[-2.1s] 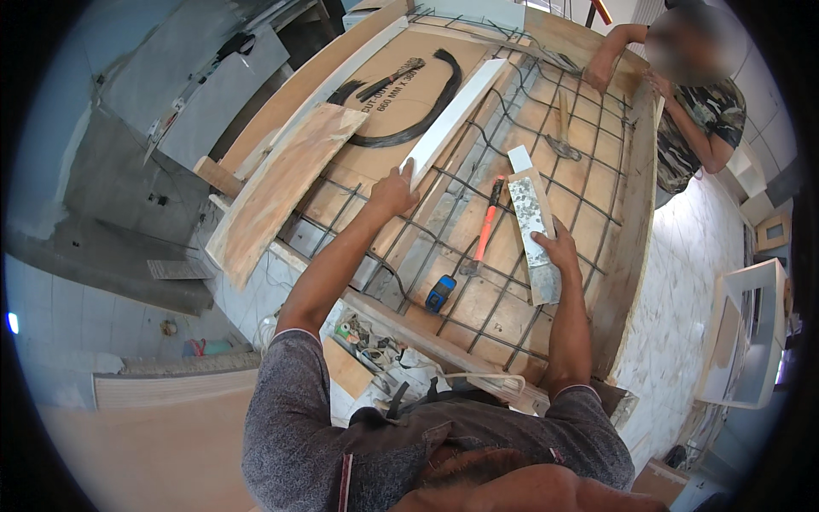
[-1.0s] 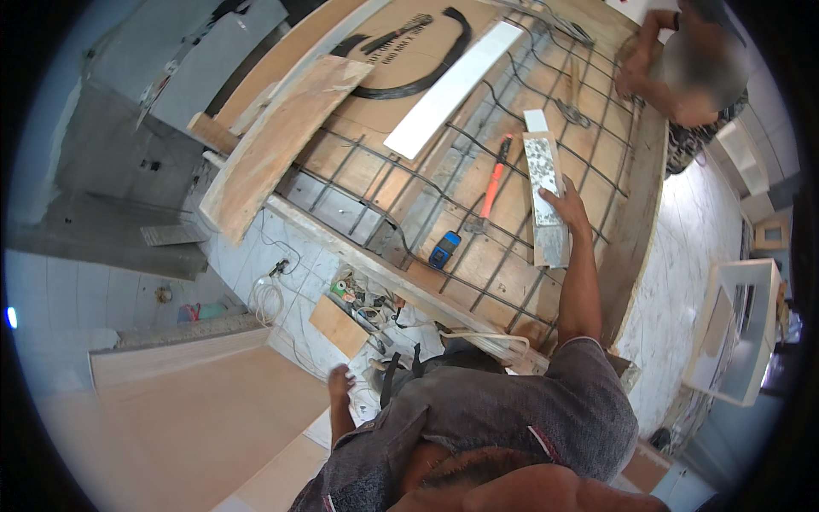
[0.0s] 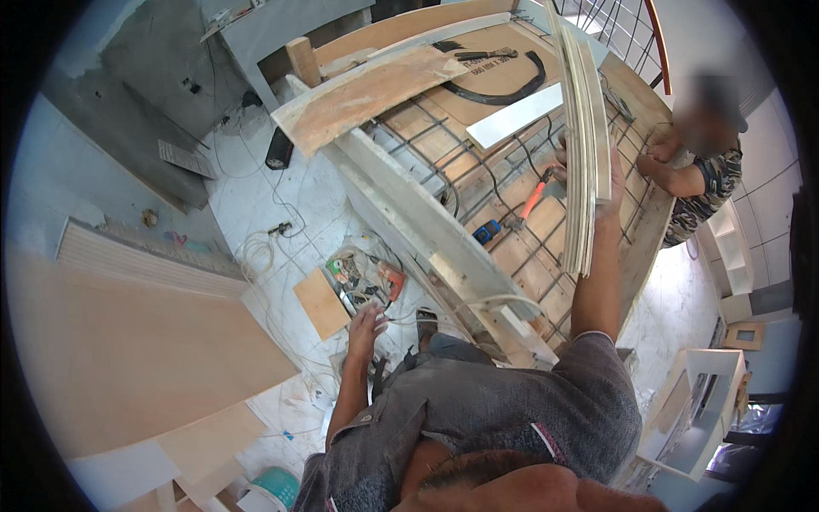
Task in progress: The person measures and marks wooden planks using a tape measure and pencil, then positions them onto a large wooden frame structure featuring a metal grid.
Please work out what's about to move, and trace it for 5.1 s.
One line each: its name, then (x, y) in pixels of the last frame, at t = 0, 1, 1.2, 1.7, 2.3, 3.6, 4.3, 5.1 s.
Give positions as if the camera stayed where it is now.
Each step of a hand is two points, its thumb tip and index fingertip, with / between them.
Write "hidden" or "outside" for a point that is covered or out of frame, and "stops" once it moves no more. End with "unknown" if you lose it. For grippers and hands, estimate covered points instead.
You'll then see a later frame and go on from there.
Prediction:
stack of short wood and white offcuts: (584, 141) (479, 204) (536, 147) (476, 172) (514, 154) hidden hidden hidden
long cement-stained plywood plank: hidden (355, 418) (355, 418) (355, 418) (355, 418) (362, 424) outside outside
left hand: (375, 308)/(380, 304) (330, 411)/(334, 412) (346, 453)/(347, 454) (357, 427)/(361, 425) (405, 434)/(408, 431) (415, 439)/(409, 439) (389, 455)/(394, 452) (299, 511)/(311, 493)
right hand: (614, 147)/(583, 131) (488, 231)/(502, 189) (538, 161)/(558, 124) (500, 201)/(500, 174) (518, 154)/(516, 135) (363, 400)/(359, 410) (338, 470)/(338, 483) (282, 445)/(276, 430)

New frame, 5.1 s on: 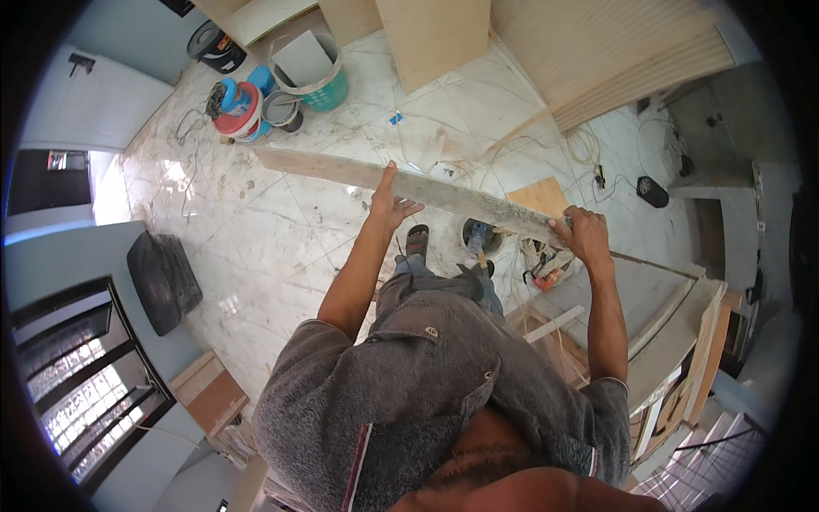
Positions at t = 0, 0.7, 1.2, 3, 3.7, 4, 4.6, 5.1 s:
long cement-stained plywood plank: (416, 188) (433, 223) (311, 186) (394, 227) (403, 231) (417, 228) (392, 229) (367, 232)
wooden-handled trowel: (480, 248) hidden hidden (413, 223) (402, 257) (421, 262) (426, 230) (420, 230)
left hand: (392, 164)/(398, 177) (383, 202)/(387, 202) (320, 196)/(317, 192) (361, 227)/(368, 219) (349, 253)/(350, 251) (363, 251)/(365, 251) (328, 230)/(329, 239) (304, 217)/(303, 229)
right hand: (555, 222)/(570, 221) (551, 265)/(559, 264) (500, 264)/(503, 265) (411, 271)/(417, 251) (414, 304)/(413, 285) (421, 296)/(425, 286) (423, 266)/(428, 257) (426, 258)/(428, 245)

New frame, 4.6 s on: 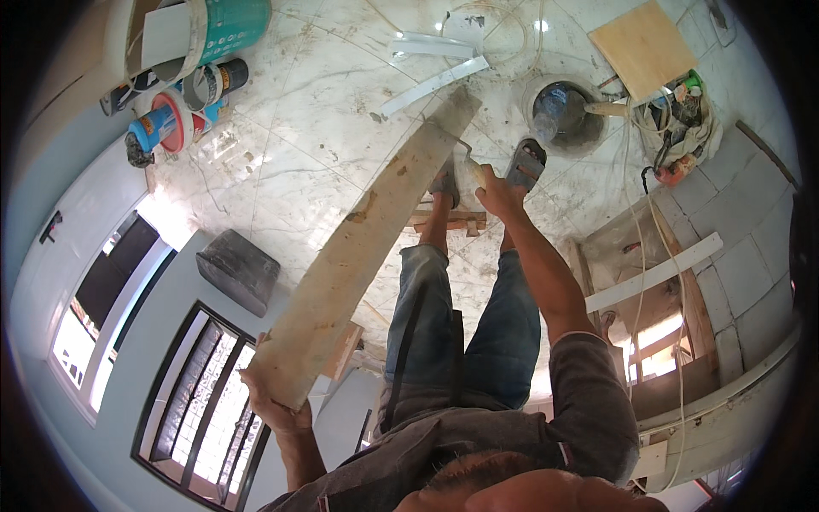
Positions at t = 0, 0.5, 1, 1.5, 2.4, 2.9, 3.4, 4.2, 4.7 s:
long cement-stained plywood plank: (365, 237) (350, 224) (354, 214) (351, 216) (346, 228) (322, 257) (322, 263) (334, 259) (343, 301)
wooden-handled trowel: (461, 147) (436, 184) (480, 128) (476, 128) (450, 172) (392, 222) (366, 274) (349, 273) (404, 207)
left hand: (241, 373)/(267, 338) (213, 362)/(237, 337) (198, 356)/(223, 330) (198, 359)/(221, 335) (210, 348)/(233, 320) (220, 324)/(247, 290) (246, 317)/(266, 287) (261, 331)/(285, 308) (284, 363)/(296, 344)
right hand: (478, 199)/(483, 177) (472, 203)/(467, 182) (492, 175)/(497, 159) (490, 167)/(495, 153) (480, 224)/(476, 204) (446, 268)/(432, 241) (430, 337)/(419, 302) (429, 315)/(422, 282) (431, 279)/(447, 244)

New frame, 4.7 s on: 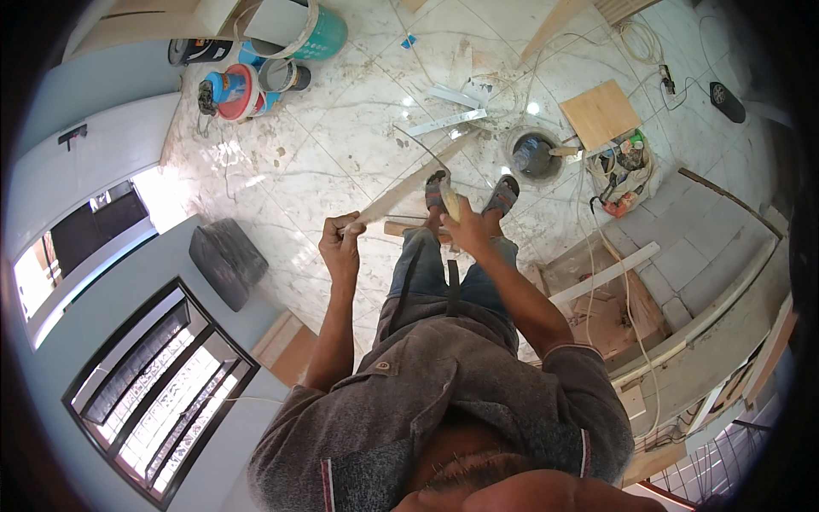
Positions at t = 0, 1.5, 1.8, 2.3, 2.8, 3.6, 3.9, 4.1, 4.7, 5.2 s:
long cement-stained plywood plank: (409, 183) (388, 177) (387, 177) (371, 195) (364, 200) (372, 176) (368, 176) (371, 177) (369, 171) (417, 161)
wooden-handled trowel: (438, 166) (464, 145) (480, 141) (442, 171) (475, 161) (414, 178) (408, 178) (417, 165) (470, 146) (548, 181)
left hand: (350, 221)/(353, 222) (301, 227)/(300, 224) (291, 223)/(291, 225) (272, 251)/(265, 258) (265, 261)/(250, 264) (274, 230)/(272, 225) (273, 231)/(275, 227) (277, 243)/(284, 239) (274, 233)/(285, 230) (346, 208)/(329, 188)
right hand: (444, 216)/(458, 196) (470, 177)/(476, 168) (482, 169)/(489, 160) (463, 201)/(466, 189) (474, 188)/(480, 180) (444, 215)/(443, 198) (431, 222)/(426, 204) (430, 209)/(434, 191) (463, 181)/(475, 176) (540, 194)/(539, 202)

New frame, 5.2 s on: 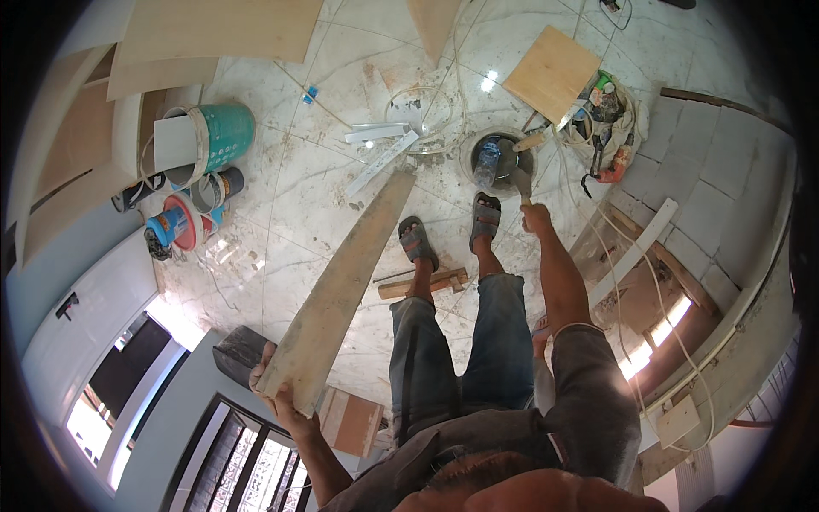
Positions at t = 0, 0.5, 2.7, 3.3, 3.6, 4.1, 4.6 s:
long cement-stained plywood plank: (339, 284) (412, 294) hidden hidden hidden hidden hidden
wooden-handled trowel: (523, 187) (563, 191) hidden hidden hidden hidden hidden
left hand: (282, 385)/(262, 361) (401, 331)/(372, 301) unknown
right hand: (521, 204)/(523, 213) (490, 278)/(477, 254) (701, 272)/(697, 263) unknown

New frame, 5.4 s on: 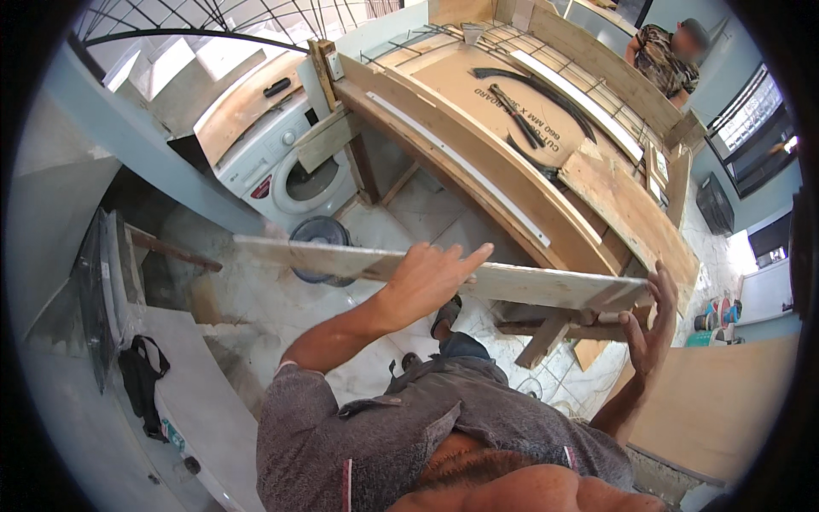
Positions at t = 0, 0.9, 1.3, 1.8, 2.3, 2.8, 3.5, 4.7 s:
long cement-stained plywood plank: (454, 273) (555, 81) (576, 76) (547, 63) (483, 74) (468, 77) stops
pale plywood strip with nails: (493, 151) (493, 151) (493, 151) (469, 151) (463, 155) (482, 175) (490, 181) (489, 200)
left hand: (463, 278)/(485, 247) (532, 68)/(550, 52) (432, 34)/(434, 28) (387, 75)/(394, 75) (379, 81)/(390, 80) (378, 80)/(386, 81) (374, 78)/(382, 78) (383, 66)/(390, 66)
right hand: (624, 314)/(662, 270) (662, 227)/(669, 220) (650, 193)/(657, 191) (632, 183)/(640, 186) (541, 111)/(558, 119) (546, 122)/(552, 122) (595, 259)/(596, 258) (609, 286)/(611, 279)

